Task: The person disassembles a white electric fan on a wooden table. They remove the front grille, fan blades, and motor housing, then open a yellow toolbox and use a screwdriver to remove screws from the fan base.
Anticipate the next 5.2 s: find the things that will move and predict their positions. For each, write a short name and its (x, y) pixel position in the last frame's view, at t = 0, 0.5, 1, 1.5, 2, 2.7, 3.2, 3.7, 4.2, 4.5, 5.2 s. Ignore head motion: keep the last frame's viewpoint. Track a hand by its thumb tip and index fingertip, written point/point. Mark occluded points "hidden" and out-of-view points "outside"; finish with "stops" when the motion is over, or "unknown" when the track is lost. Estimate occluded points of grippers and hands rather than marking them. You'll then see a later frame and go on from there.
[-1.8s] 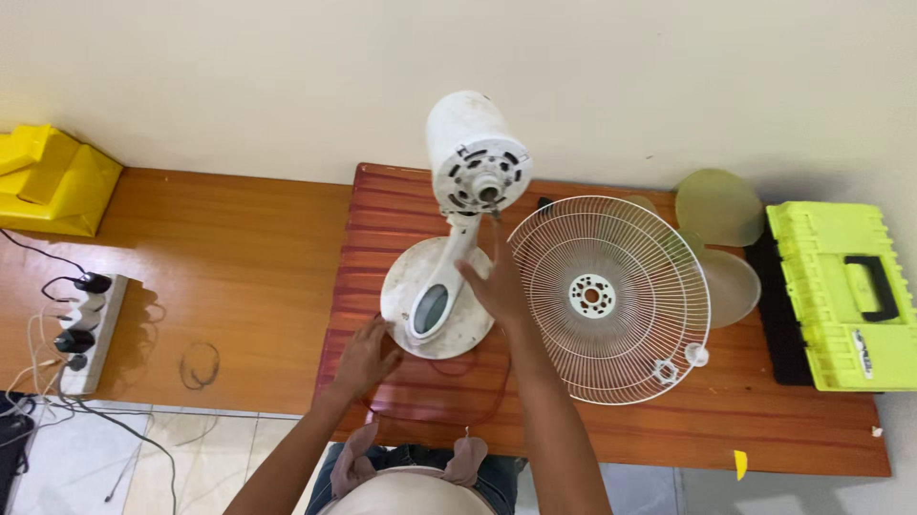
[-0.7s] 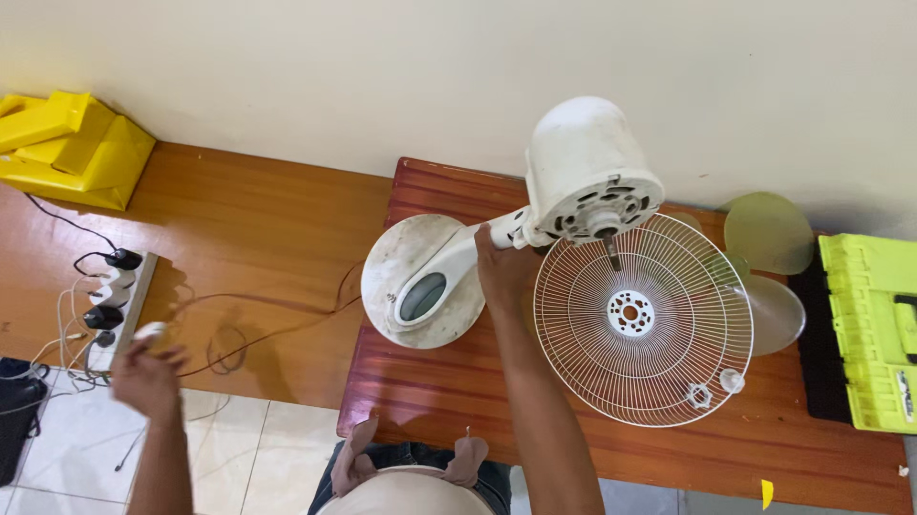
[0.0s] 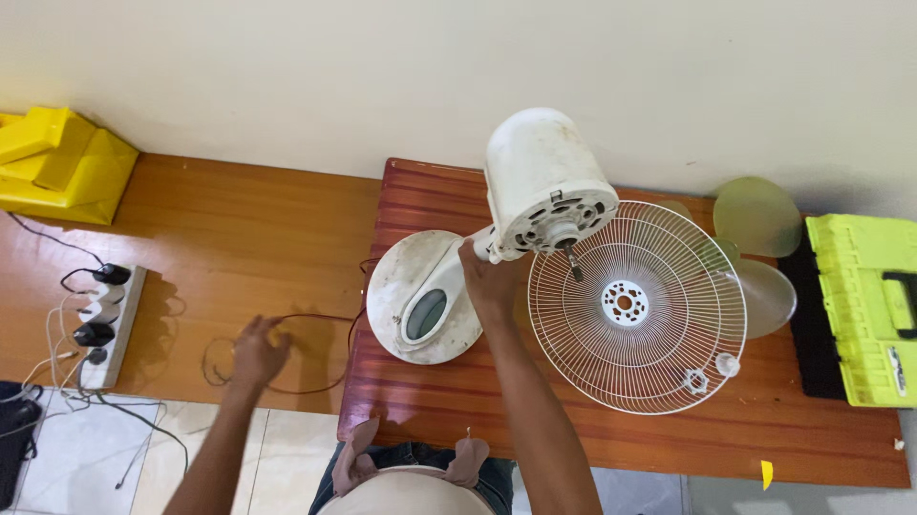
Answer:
white fan body (motor and neck): (504, 236) (496, 264) (480, 280) (456, 240) (470, 232) (438, 239) (409, 254) (398, 280) (406, 297) (404, 303) (394, 304)
round white fan base: (426, 298) (425, 338) (438, 333) (431, 301) (445, 298) (411, 337) (333, 366) (255, 343) (255, 327) stops
power cord with white inline connector: (265, 323) (241, 352) (295, 241) (198, 282) (184, 282) stops
left hand: (291, 329)/(283, 312) (365, 294)/(395, 303) (270, 233)/(289, 229) (142, 277)/(191, 273) (233, 238)/(227, 220) (441, 297)/(432, 207) (409, 281)/(403, 242) (370, 290)/(385, 259) (375, 295)/(396, 277) (383, 312)/(399, 283) (380, 328)/(391, 291)
right hand: (465, 244)/(502, 225) (460, 283)/(479, 264) (453, 299)/(467, 281) (432, 258)/(454, 247) (447, 244)/(466, 228) (420, 247)/(430, 229) (405, 259)/(415, 238) (496, 297)/(549, 273) (493, 325)/(535, 295) (494, 327)/(528, 301) (488, 315)/(510, 297)

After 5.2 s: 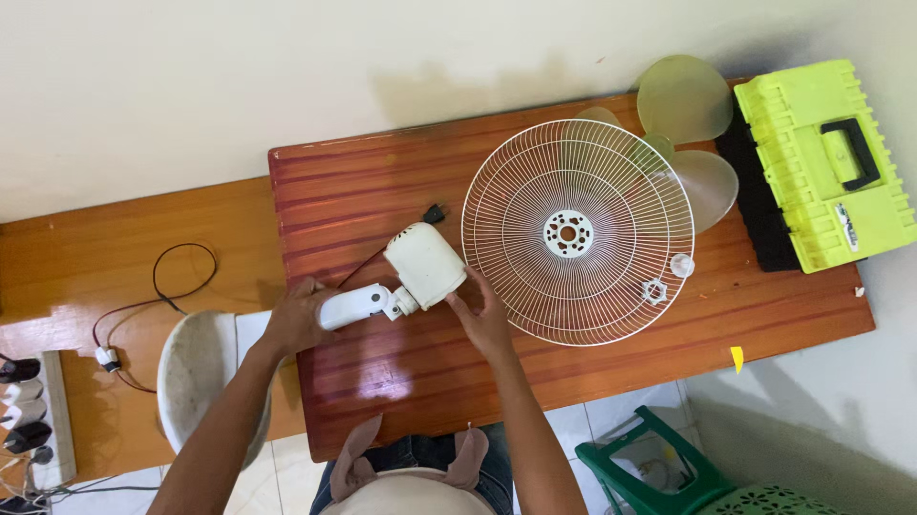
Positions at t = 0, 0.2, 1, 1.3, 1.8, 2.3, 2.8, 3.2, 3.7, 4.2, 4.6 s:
white fan body (motor and neck): (352, 306) (351, 301) (346, 291) (339, 294) (343, 291) (354, 270) (390, 241) (422, 239) stops
round white fan base: (208, 386) (204, 373) (203, 361) (210, 356) (221, 352) (242, 353) (305, 346) (345, 349) stops
black toolbox with yellow lid: (822, 166) (822, 166) (822, 166) (822, 166) (822, 166) (822, 166) (822, 166) (822, 166) (852, 147) (849, 132) outside
left hand: (341, 339)/(341, 297) (334, 327)/(339, 285) (338, 314)/(330, 272) (198, 360)/(169, 335) (194, 367)/(187, 357) (220, 361)/(209, 343) (316, 349)/(272, 329) (428, 341)/(427, 333) (724, 269)/(733, 244) (740, 260)/(752, 234) (782, 231)/(795, 204)
right hand: (446, 294)/(465, 267) (444, 292)/(465, 267) (448, 298)/(452, 283) (459, 296)/(460, 284) (464, 289)/(466, 275) (471, 249)/(473, 232) (443, 257)/(449, 236) (643, 250)/(654, 233) (834, 247)/(881, 213) outside outside

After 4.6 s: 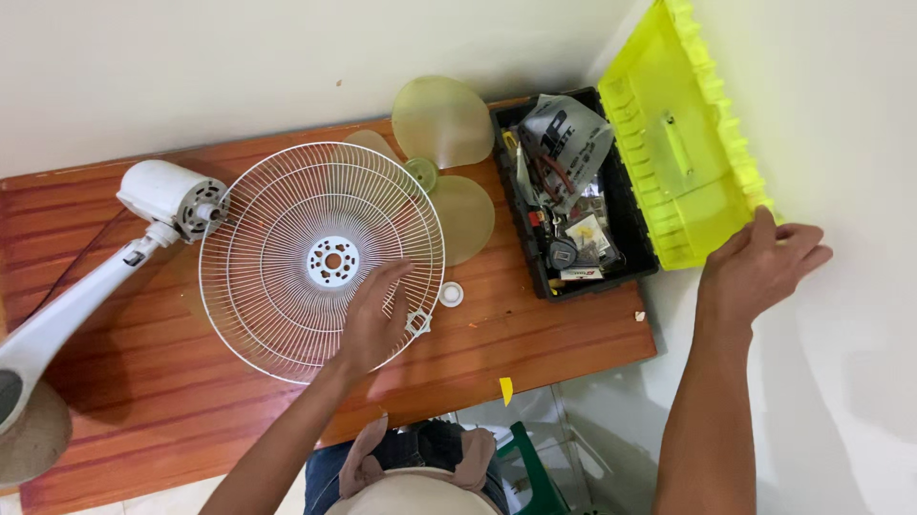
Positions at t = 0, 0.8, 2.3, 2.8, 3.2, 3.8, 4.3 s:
white fan body (motor and neck): (89, 292) (89, 292) (89, 292) (89, 292) (89, 292) (75, 271) (116, 297)
round white fan base: (21, 426) (21, 426) (21, 426) (21, 426) (21, 426) outside (100, 403)
black toolbox with yellow lid: (673, 150) (645, 186) stops
yellow-handled screwdriver: hidden (562, 222) (278, 335) (80, 411) (34, 433) outside (76, 462)
left hand: (404, 293)/(410, 265) (438, 277)/(445, 252) (262, 364)/(250, 329) (26, 446)/(13, 395) outside outside outside
right hand: (750, 241)/(745, 221) (564, 228)/(567, 212) (317, 312)/(327, 316) (109, 416)/(125, 391) (18, 431)/(37, 415) outside (49, 490)/(66, 456)

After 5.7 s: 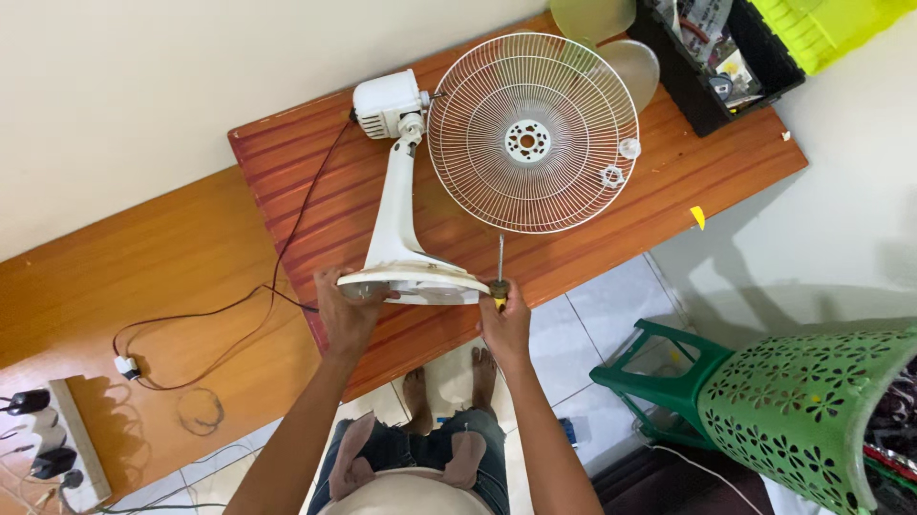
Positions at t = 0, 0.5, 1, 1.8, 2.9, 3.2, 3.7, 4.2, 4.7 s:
white fan body (motor and neck): (398, 186) (382, 190) (376, 199) (379, 189) (385, 203) (389, 194) (390, 203) (371, 217) (410, 204)
round white fan base: (414, 283) (341, 280) (312, 284) (325, 269) (331, 280) (343, 281) (350, 287) (310, 309) (340, 339)
yellow-handled screwdriver: (500, 283) (429, 264) (465, 211) (430, 155) (350, 257) (447, 220) (446, 183) stops
left hand: (392, 290)/(346, 268) (357, 309)/(308, 283) (367, 283)/(342, 273) (370, 286)/(318, 261) (373, 300)/(317, 271) (360, 294)/(316, 265) (375, 268)/(342, 259) (369, 335)/(323, 315) (270, 332)/(251, 328)
right hand: (481, 292)/(481, 283) (405, 317)/(409, 301) (429, 286)/(428, 282) (392, 285)/(395, 260) (387, 309)/(387, 291) (456, 246)/(460, 240) (437, 228)/(448, 213) (378, 168)/(373, 169) (380, 172)/(381, 149)

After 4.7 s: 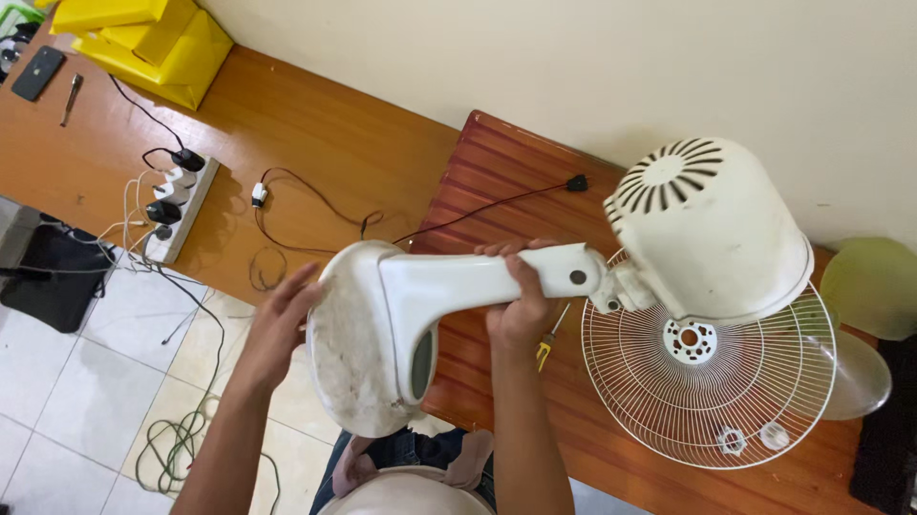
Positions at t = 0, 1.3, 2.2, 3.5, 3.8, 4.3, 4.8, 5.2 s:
white fan body (motor and neck): (523, 275) (574, 296) (598, 324) (670, 342) (656, 342) (627, 338) (626, 340) (626, 352)
round white fan base: (365, 339) (397, 315) (379, 314) (293, 273) (295, 286) (354, 335) (339, 331) (332, 341)
left hand: (319, 294)/(315, 272) (399, 396)/(402, 365) (346, 315)/(350, 324) (259, 296)/(261, 290) (280, 358)/(269, 355) (352, 440)/(365, 424) (339, 433)/(353, 416) (328, 446)/(336, 429)
right hand: (511, 261)/(532, 244) (554, 275)/(585, 272) (586, 295)/(615, 293) (723, 339)/(740, 332) (728, 347)/(732, 336) (709, 342)/(699, 331) (712, 343)/(706, 333) (718, 349)/(713, 338)

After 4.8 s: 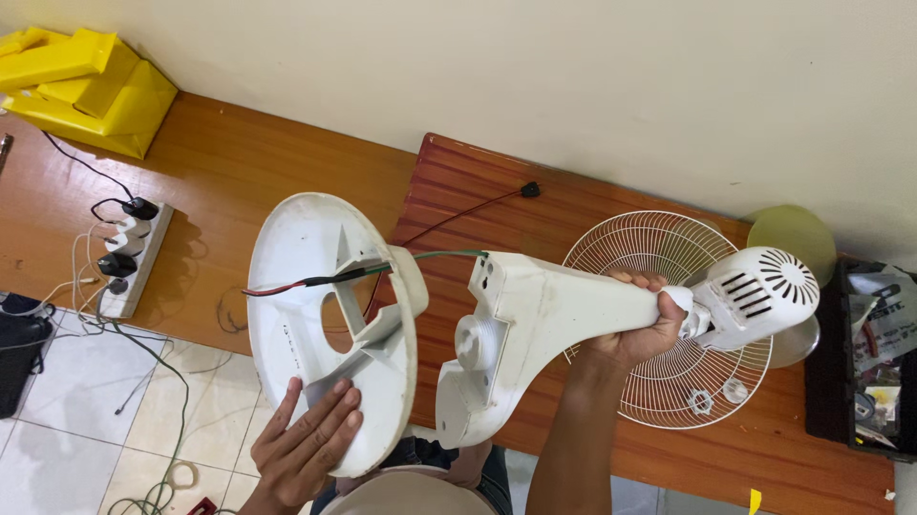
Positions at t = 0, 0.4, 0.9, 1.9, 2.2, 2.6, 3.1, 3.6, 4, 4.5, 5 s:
white fan body (motor and neck): (595, 306) (596, 316) (578, 329) (587, 328) (570, 339) (513, 331) (458, 313) (438, 300) (425, 286) (433, 271) (461, 252)
round white fan base: (334, 332) (328, 344) (322, 355) (271, 291) (259, 294) (281, 290) (289, 293) stops
power cord with white inline connector: (287, 288) (287, 288) (287, 323) (321, 274) stops
left hand: (347, 425)/(359, 407) (337, 441)/(343, 423) (327, 470)/(327, 455) (229, 301)/(233, 292) (207, 300)/(229, 291) (261, 293)/(257, 288) (377, 346)/(403, 307) (421, 334)/(426, 335) (399, 310)/(425, 318) (422, 286)/(458, 289) (450, 264)/(482, 271)
right hand: (666, 296)/(660, 288) (670, 299)/(665, 290) (655, 291)/(649, 279) (654, 313)/(650, 302) (637, 331)/(637, 315) (561, 311)/(565, 298) (489, 276)/(492, 267) (439, 257)/(441, 260) (438, 246)/(431, 251) (528, 286)/(529, 279) (531, 291)/(525, 279)

